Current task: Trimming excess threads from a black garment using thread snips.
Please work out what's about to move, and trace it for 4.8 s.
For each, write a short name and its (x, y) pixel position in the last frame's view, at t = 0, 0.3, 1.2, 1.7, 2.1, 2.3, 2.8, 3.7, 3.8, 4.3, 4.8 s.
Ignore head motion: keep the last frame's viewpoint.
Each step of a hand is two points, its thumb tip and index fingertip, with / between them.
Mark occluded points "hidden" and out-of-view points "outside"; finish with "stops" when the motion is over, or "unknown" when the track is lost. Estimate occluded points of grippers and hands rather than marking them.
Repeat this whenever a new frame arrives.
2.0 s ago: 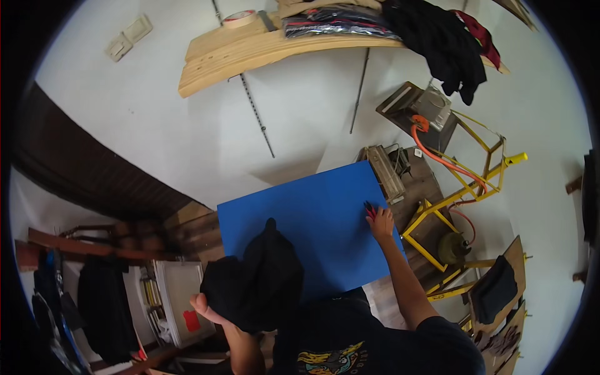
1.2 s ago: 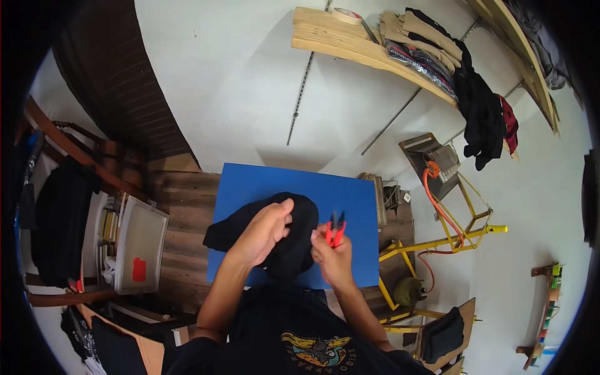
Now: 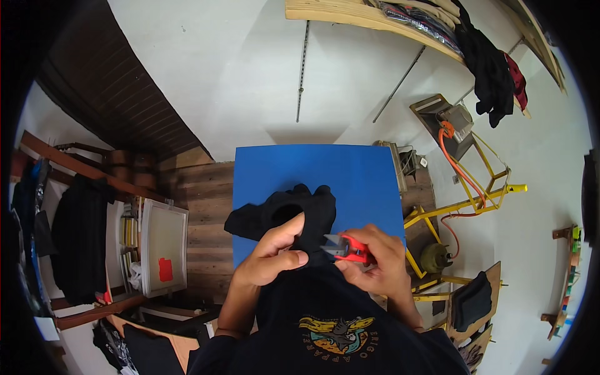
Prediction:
black garment: (295, 216) (299, 218) (306, 216) (304, 217) (303, 217) (303, 218) (309, 222) (315, 222) (315, 222) (315, 223) (312, 226)
red thread snips: (346, 248) (342, 253) (346, 249) (349, 250) (352, 248) (348, 247) (354, 240) (354, 240) (353, 241) (351, 250) (349, 249)
left hand: (305, 259)/(321, 209) (316, 263)/(323, 228) (324, 264)/(331, 207) (326, 262)/(336, 208) (325, 263)/(335, 207) (323, 266)/(334, 205) (314, 276)/(337, 227) (329, 267)/(344, 236) (327, 267)/(342, 240) (331, 259)/(339, 240) (330, 273)/(338, 232)
right hand: (338, 262)/(349, 231) (328, 269)/(343, 240) (335, 256)/(353, 244) (336, 259)/(356, 243) (337, 255)/(357, 246) (334, 255)/(355, 245) (339, 247)/(360, 236) (343, 244)/(363, 235) (343, 245)/(361, 236) (336, 257)/(360, 241) (337, 254)/(359, 241)

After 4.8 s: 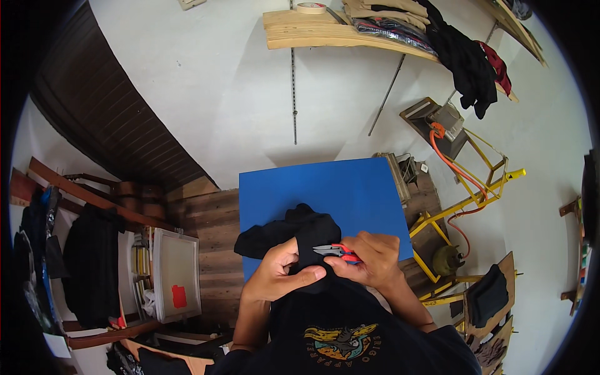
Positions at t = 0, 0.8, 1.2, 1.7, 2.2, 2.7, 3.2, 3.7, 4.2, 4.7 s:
red thread snips: (337, 252) (338, 248) (339, 243) (341, 246) (338, 248) (340, 243) (334, 252) (341, 245) (339, 250) (350, 232)
left hand: (321, 276)/(326, 238) (322, 282)/(332, 245) (321, 287)/(333, 246) (321, 261)/(329, 257) (321, 263)/(331, 251) (317, 254)/(314, 239) (325, 287)/(332, 242) (327, 294)/(337, 251) (320, 272)/(330, 257) (323, 279)/(332, 258)

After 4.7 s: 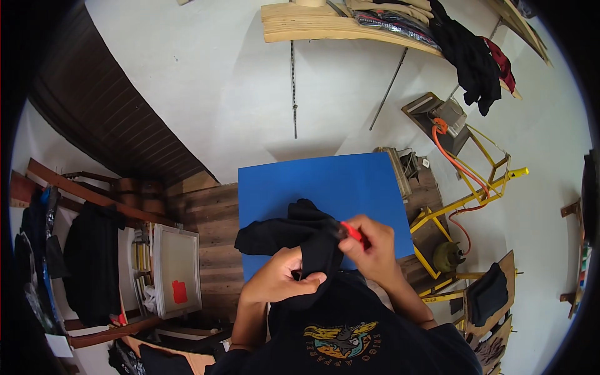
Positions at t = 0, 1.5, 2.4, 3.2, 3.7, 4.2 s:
black garment: (300, 235) (302, 231) (312, 230) (309, 234) stops
red thread snips: (350, 232) (348, 242) (356, 244) (354, 247) (350, 249) (358, 249)
left hand: (321, 279)/(331, 258) (328, 262)/(333, 235) (334, 274)/(341, 247) (334, 286)/(338, 249) (330, 291)/(337, 248) (329, 290)/(335, 246)
right hand: (327, 254)/(342, 234) (336, 254)/(353, 232) (344, 254)/(359, 235) (341, 258)/(355, 239) (337, 263)/(349, 240) (344, 260)/(359, 238)

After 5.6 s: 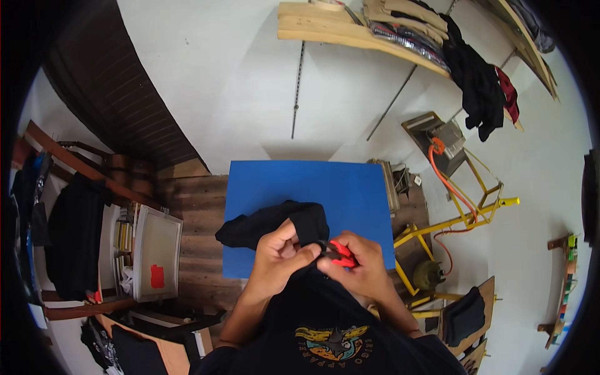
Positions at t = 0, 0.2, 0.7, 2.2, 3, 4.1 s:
black garment: (286, 220) (303, 220) (368, 219) (389, 217) (380, 241) (388, 243)
red thread snips: (338, 253) (355, 242) (405, 243) (422, 233) (420, 244) (416, 264)
left hand: (318, 251)/(319, 235) (329, 257)/(334, 237) (385, 266)/(400, 235) (402, 237)/(402, 224) (399, 285)/(399, 269) (395, 272)/(392, 263)
right hand: (321, 261)/(333, 247) (345, 260)/(355, 231) (396, 252)/(410, 235) (411, 240)/(417, 229) (408, 250)/(412, 244) (411, 271)/(416, 252)

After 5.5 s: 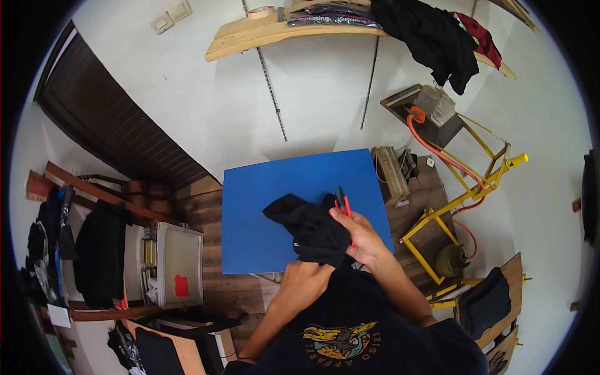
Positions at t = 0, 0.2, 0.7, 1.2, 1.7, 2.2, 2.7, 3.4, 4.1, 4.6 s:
black garment: (314, 228) (315, 226) (310, 226) (324, 220) (331, 225) (319, 217) (311, 216) (309, 221) (309, 222) (302, 215)
red thread snips: (345, 206) (357, 197) (367, 205) (390, 189) (402, 204) (367, 224) (339, 237) (341, 232) (346, 227) (330, 234)
left hand: (323, 269)/(332, 259) (338, 275)/(341, 258) (337, 273)/(332, 227) (290, 229)/(322, 213) (306, 256)/(344, 226) (299, 243)/(320, 201) (298, 261)/(324, 205) (293, 268)/(317, 209) (289, 269)/(313, 206) (300, 229)/(304, 208)
right hand: (334, 205)/(334, 215) (335, 205)/(346, 203) (340, 223)/(357, 218) (361, 194)/(376, 196) (367, 214)/(386, 209) (353, 231)/(364, 215) (328, 248)/(343, 228) (331, 241)/(348, 224) (335, 234)/(351, 218) (321, 245)/(338, 225)

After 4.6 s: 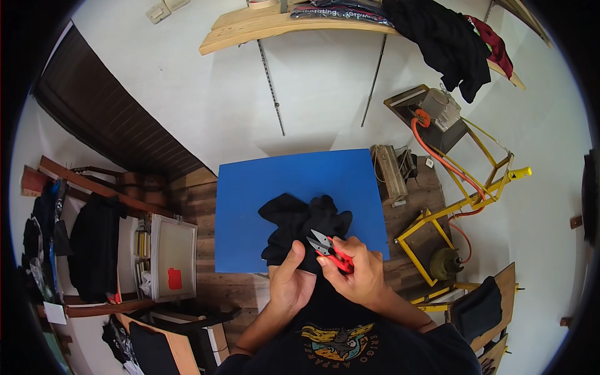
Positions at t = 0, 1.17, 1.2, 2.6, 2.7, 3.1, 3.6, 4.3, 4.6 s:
black garment: (300, 229) (307, 232) (307, 231) (301, 231) (301, 231) (296, 230) (290, 238) (313, 228) (303, 234)
red thread snips: (329, 250) (342, 247) (342, 247) (335, 250) (334, 254) (365, 198) (340, 210) (388, 171) (376, 183)
left hand: (298, 244)/(302, 221) (300, 246)/(311, 223) (300, 246)/(311, 223) (304, 253)/(302, 231) (302, 258)/(302, 232) (262, 257)/(267, 233) (234, 255)/(248, 226) (305, 285)/(292, 237) (265, 254)/(262, 236)
right hand: (320, 260)/(338, 242) (330, 254)/(348, 241) (330, 254)/(348, 241) (326, 259)/(339, 247) (327, 261)/(339, 246) (349, 200)/(346, 204) (329, 222)/(339, 221) (363, 173)/(381, 176) (355, 190)/(368, 186)

